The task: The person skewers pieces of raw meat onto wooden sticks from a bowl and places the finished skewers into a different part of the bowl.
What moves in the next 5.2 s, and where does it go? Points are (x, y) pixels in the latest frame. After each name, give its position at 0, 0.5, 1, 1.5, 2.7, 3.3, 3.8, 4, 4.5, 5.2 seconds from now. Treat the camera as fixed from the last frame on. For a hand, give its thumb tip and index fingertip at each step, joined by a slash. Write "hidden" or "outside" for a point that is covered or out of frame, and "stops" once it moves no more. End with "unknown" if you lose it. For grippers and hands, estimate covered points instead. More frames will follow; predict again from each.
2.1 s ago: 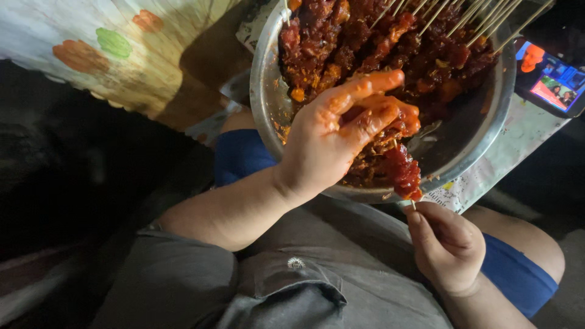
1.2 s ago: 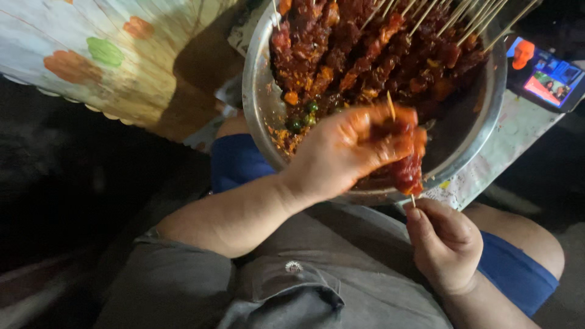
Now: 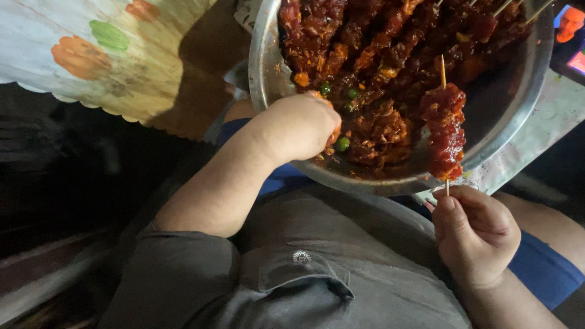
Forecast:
wooden skewer loaded with meat: (445, 130) (439, 133) (437, 133) (441, 133) (399, 148) (404, 150) (403, 153) (405, 153) (413, 138) (410, 117)
marinated meat strip: hidden hidden hidden (333, 106) (377, 84) (384, 93) (384, 112) (389, 117) (401, 89) (402, 71)
left hand: (317, 138)/(323, 137) (321, 131)/(324, 126) (312, 121)/(312, 108) (335, 122)/(332, 114) (361, 69)/(377, 60) (365, 68)/(377, 65) (377, 102)/(382, 96) (383, 106)/(391, 102) (391, 111)/(407, 76) (418, 143)/(427, 133)
right hand: (449, 202)/(445, 194) (445, 204)/(439, 196) (446, 205)/(439, 197) (447, 202)/(440, 195) (419, 205)/(417, 194) (421, 207)/(419, 195) (419, 208)/(415, 197) (420, 208)/(419, 197) (422, 204)/(419, 194) (419, 197)/(420, 190)

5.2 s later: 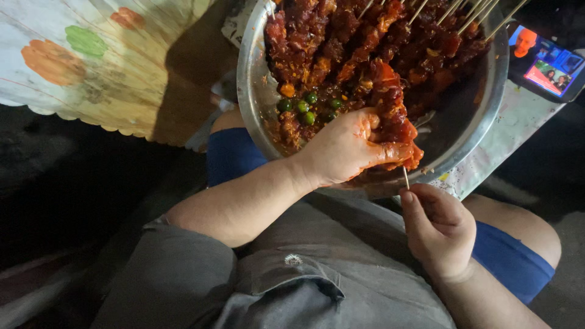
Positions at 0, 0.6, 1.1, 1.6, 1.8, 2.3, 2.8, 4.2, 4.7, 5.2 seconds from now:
wooden skewer loaded with meat: (395, 123) (394, 121) (390, 121) (389, 132) (387, 133) (386, 131) (390, 135) (356, 81) (325, 27) (331, 21)
marinated meat strip: (386, 80) (388, 74) (382, 76) (378, 84) (376, 86) (373, 88) (376, 92) hidden hidden hidden
left hand: (404, 148)/(411, 138) (403, 147)/(411, 119) (402, 141)/(412, 136) (370, 94)/(384, 80) (373, 97)/(385, 84) (382, 109)/(392, 98) (384, 114)/(393, 99) (348, 87)/(360, 83) (319, 26)/outside (324, 46)/(320, 32)
right hand: (406, 199)/(406, 193) (403, 196)/(404, 190) (401, 197)/(402, 192) (405, 200)/(405, 194) (404, 202)/(405, 196) (403, 202)/(404, 196) (409, 204)/(408, 196) (445, 207)/(404, 203) (459, 218)/(425, 211) (461, 142)/(466, 141)

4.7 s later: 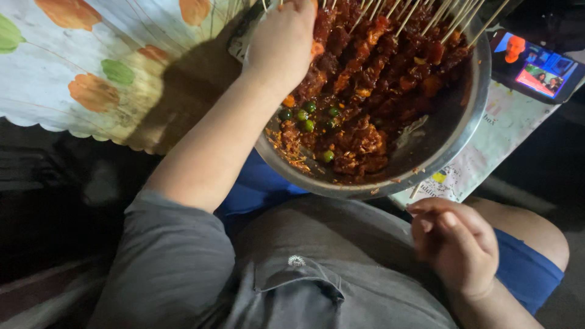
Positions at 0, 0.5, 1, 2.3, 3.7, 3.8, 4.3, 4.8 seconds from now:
wooden skewer stick: hidden hidden hidden hidden (508, 169) (440, 149) (408, 133) (387, 143)
small red meat chunk: hidden hidden hidden hidden (337, 98) (341, 101) (340, 91) (341, 82)
left hand: (309, 32)/(304, 0) (311, 51)/(306, 38) (300, 61)/(299, 49) (288, 98)/(289, 99) (349, 98)/(354, 98) (350, 93)/(354, 102) (331, 73)/(348, 72) (338, 82)/(358, 69)
right hand: (452, 215)/(419, 209) (456, 139)/(463, 138) (428, 140)/(438, 129) (437, 134)/(446, 139) (502, 229)/(465, 219) (453, 221)/(428, 208) (416, 191)/(408, 187) (402, 198)/(397, 190)

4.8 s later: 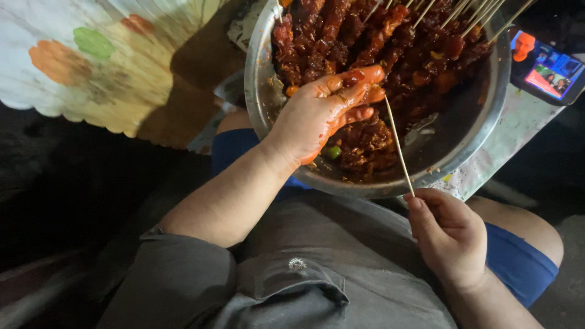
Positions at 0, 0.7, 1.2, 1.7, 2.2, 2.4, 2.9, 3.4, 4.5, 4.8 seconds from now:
wooden skewer stick: (399, 148) (386, 155) (387, 158) (393, 158) (399, 161) (398, 161) (404, 145) (405, 144) (383, 153) (380, 153)
small red meat chunk: (358, 84) (364, 99) (375, 117) (385, 116) (395, 129) (390, 125) (410, 161) (406, 157) (385, 164) (382, 165)
left hand: (357, 84)/(376, 71) (360, 85)/(372, 76) (373, 99)/(384, 94) (365, 96)/(378, 100) (381, 117)/(395, 119) (367, 101)/(383, 106) (405, 166)/(408, 155) (312, 84)/(312, 75) (348, 77)/(365, 77) (351, 75)/(367, 71)
right hand: (414, 205)/(407, 196) (406, 209)/(402, 201) (408, 209)/(405, 201) (409, 208)/(408, 199) (409, 209)/(406, 201) (409, 209)/(407, 201) (412, 205)/(409, 199) (419, 205)/(410, 197) (407, 211)/(398, 206) (402, 211)/(393, 206)

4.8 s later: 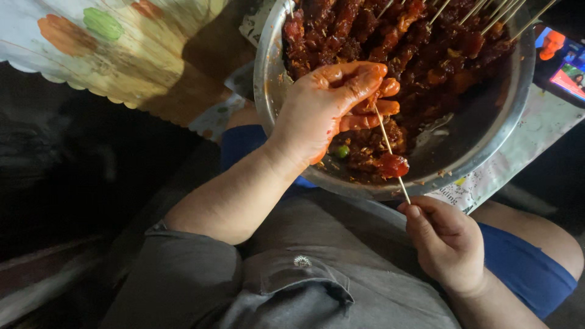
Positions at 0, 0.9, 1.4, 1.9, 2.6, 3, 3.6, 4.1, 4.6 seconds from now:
wooden skewer stick: (391, 154) (400, 153) (397, 158) (401, 166) (418, 148) (432, 141) (434, 141) (463, 136) (475, 139)
small red meat chunk: (393, 165) (400, 165) (399, 171) (402, 176) (421, 161) (429, 156) (433, 154) (458, 153) (469, 157)
orange-red meat chunk: (370, 94) (390, 100) (392, 109) (401, 125) (421, 140) (430, 133) (433, 131) (462, 128) (473, 132)
left hand: (366, 73)/(382, 68) (378, 85)/(399, 84) (375, 95)/(398, 90) (394, 119)/(409, 112) (420, 159)/(432, 146) (403, 169)/(417, 153) (305, 61)/(310, 57) (336, 116)/(335, 116) (362, 151)/(383, 145)
right hand: (413, 213)/(403, 208) (414, 211)/(407, 205) (412, 212)/(407, 207) (412, 214)/(408, 209) (423, 212)/(414, 206) (434, 207)/(425, 201) (438, 207)/(429, 201) (457, 207)/(449, 201) (465, 210)/(455, 205)

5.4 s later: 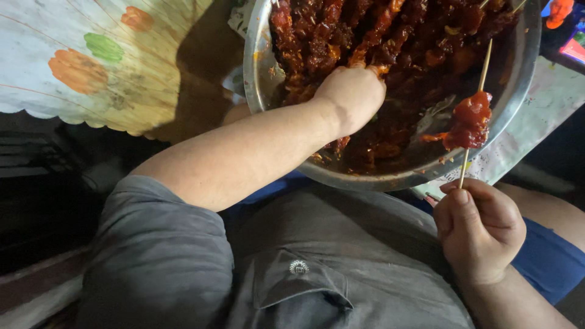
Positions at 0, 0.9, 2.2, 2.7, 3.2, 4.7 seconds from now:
wooden skewer stick: (475, 117) (387, 132) (387, 140) (398, 128) (395, 119) (453, 97)
small red meat chunk: (467, 135) (389, 148) (388, 152) (398, 147) (398, 141) (447, 137)
orange-red meat chunk: (473, 110) (383, 126) (383, 134) (395, 127) (391, 110) (449, 113)
dark red meat chunk: hidden (353, 73) (361, 96) (380, 104) (390, 83) (451, 90)
left hand: (363, 99)/(364, 103) (342, 49)/(360, 42) (340, 77)/(375, 84) (358, 102)/(387, 78) (397, 129)/(408, 125) (356, 103)/(367, 98)
right hand: (459, 193)/(448, 189) (408, 199)/(398, 192) (402, 200)/(396, 192) (409, 201)/(400, 191) (408, 195)/(404, 187) (452, 179)/(445, 174)

